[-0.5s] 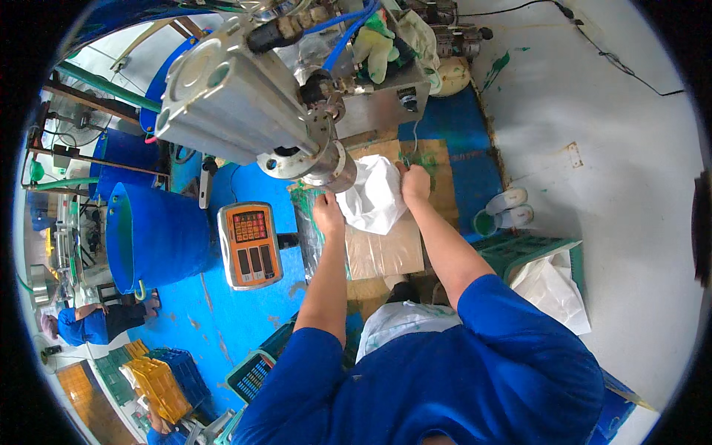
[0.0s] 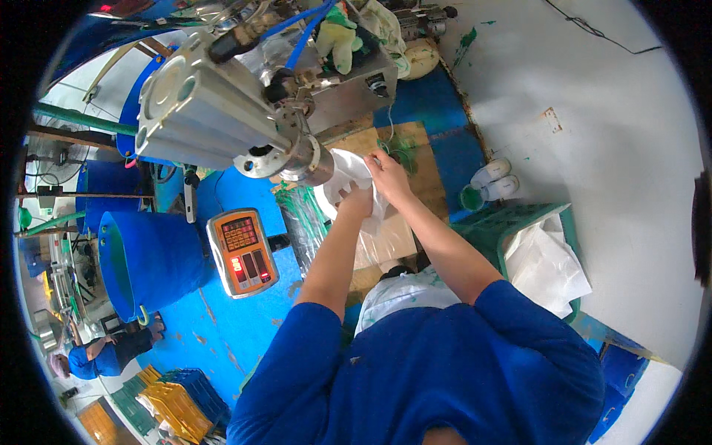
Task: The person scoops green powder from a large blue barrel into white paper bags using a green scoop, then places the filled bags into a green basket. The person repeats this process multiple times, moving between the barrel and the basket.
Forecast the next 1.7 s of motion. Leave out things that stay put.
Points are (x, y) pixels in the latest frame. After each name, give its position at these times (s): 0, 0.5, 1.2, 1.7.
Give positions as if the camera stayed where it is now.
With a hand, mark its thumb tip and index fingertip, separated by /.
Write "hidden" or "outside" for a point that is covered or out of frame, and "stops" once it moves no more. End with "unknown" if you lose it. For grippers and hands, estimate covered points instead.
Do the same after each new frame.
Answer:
open white paper bag: (348, 185) (385, 171) (454, 179) (454, 179)
flat white paper bag: (550, 270) (550, 270) (550, 270) (595, 250)
left hand: (363, 200)/(366, 189) (381, 233)/(361, 225) (362, 220)/(356, 217) (407, 253)/(401, 253)
right hand: (364, 158)/(371, 158) (369, 130)/(361, 138) (534, 204)/(531, 201) (599, 250)/(599, 252)

